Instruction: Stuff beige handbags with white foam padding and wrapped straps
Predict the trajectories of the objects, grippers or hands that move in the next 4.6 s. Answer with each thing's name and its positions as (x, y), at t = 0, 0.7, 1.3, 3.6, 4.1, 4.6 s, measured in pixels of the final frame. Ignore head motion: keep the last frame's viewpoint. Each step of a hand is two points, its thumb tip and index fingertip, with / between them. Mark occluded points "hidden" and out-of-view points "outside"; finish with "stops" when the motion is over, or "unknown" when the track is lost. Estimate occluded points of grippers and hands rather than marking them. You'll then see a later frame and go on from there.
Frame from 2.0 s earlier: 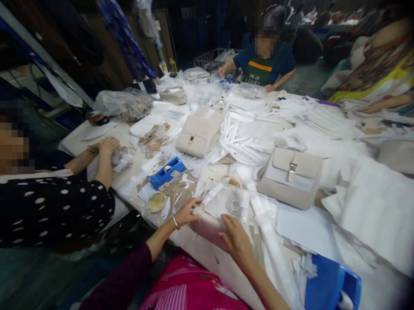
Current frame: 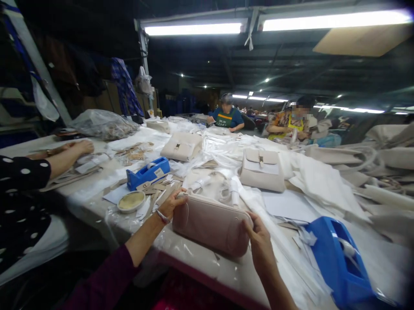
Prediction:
beige handbag with coiled wrapped straps: (211, 215) (188, 215) (193, 217) (215, 210) stops
right hand: (243, 218)/(242, 212) (187, 202)/(189, 197) (188, 207)/(195, 204) (235, 206)/(236, 198) (243, 208)/(240, 198) (241, 205)/(241, 203)

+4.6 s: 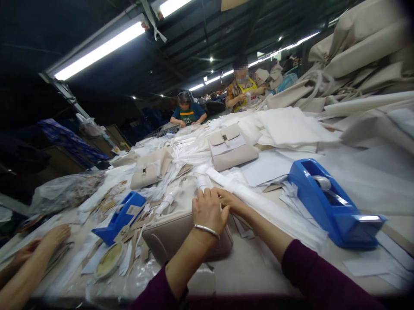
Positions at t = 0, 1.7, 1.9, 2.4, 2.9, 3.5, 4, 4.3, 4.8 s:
beige handbag with coiled wrapped straps: (184, 226) (180, 234) (175, 236) (175, 233) (177, 232) (189, 232) stops
left hand: (226, 207)/(218, 198) (145, 233)/(150, 223) (146, 241)/(150, 224) (147, 233)/(152, 227) (158, 222)/(164, 223) (171, 219)/(170, 224) (175, 206)/(165, 194) (173, 203)/(170, 192) (171, 196)/(171, 195)
right hand: (214, 201)/(214, 199) (204, 231)/(211, 210) unknown

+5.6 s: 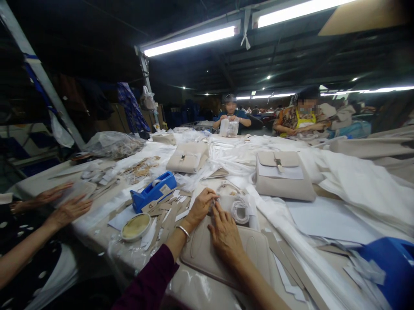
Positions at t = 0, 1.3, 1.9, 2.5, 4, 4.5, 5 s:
beige handbag with coiled wrapped straps: (225, 243) hidden (222, 220) (224, 239) (227, 236) (226, 243) (227, 246)
long white foam strip: hidden hidden (242, 180) (293, 223) (262, 217) (260, 218) hidden
right hand: (213, 225)/(213, 207) (236, 192)/(232, 185) (233, 169)/(231, 168) (318, 237)/(308, 227) (256, 238)/(258, 236) (266, 241)/(267, 229) (263, 233)/(261, 231)

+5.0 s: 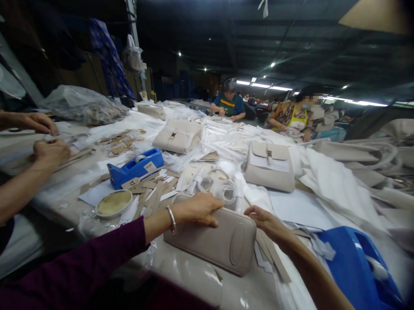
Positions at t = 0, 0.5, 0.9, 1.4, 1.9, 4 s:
left hand: (217, 227)/(217, 214) (219, 222)/(217, 209) (208, 205)/(216, 205) (222, 178)/(221, 181) (220, 181)/(224, 181) (219, 177)/(219, 182)
right hand: (249, 218)/(247, 216) (220, 219)/(222, 211) (223, 211)/(216, 206) (227, 211)/(218, 207) (263, 200)/(259, 205) (317, 240)/(311, 229)

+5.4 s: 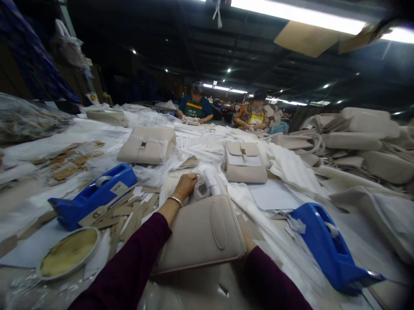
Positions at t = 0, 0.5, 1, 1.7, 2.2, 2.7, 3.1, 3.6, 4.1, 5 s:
beige handbag with coiled wrapped straps: (197, 228) (207, 227) (208, 234) (208, 238) (208, 239) (204, 235) (212, 230) (210, 236) (205, 239) (199, 239)
long white foam strip: hidden (198, 286) outside (198, 175) (196, 173) (196, 200) (195, 229) (197, 234) (195, 283) outside
left hand: (196, 180)/(197, 184) (199, 182)/(199, 180) (198, 183)/(202, 180) (194, 176)/(198, 176) (190, 174)/(192, 167) (199, 183)/(203, 185) (203, 190)/(206, 191) (205, 190)/(207, 191) unknown

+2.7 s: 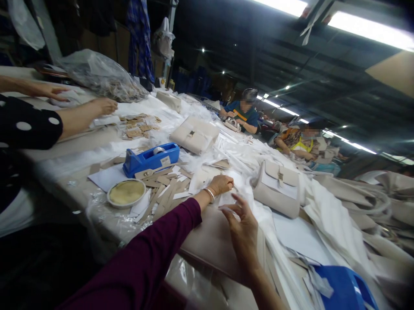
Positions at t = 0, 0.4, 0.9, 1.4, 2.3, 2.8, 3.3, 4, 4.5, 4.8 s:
beige handbag with coiled wrapped straps: (217, 234) (225, 234) (226, 238) (225, 238) (220, 235) stops
long white foam strip: (226, 200) (217, 224) (217, 230) (209, 269) (198, 290) (193, 290) (216, 229) (221, 222) (222, 217) (229, 225)
left hand: (230, 186)/(233, 189) (231, 194)/(233, 196) (233, 194)/(234, 196) unknown
right hand: (228, 210)/(231, 198) (223, 239)/(210, 236) (215, 265)/(204, 256) (211, 270)/(202, 258) outside outside (220, 224)/(221, 225) (224, 219)/(224, 225) (224, 218)/(224, 220) (265, 241)/(261, 241)

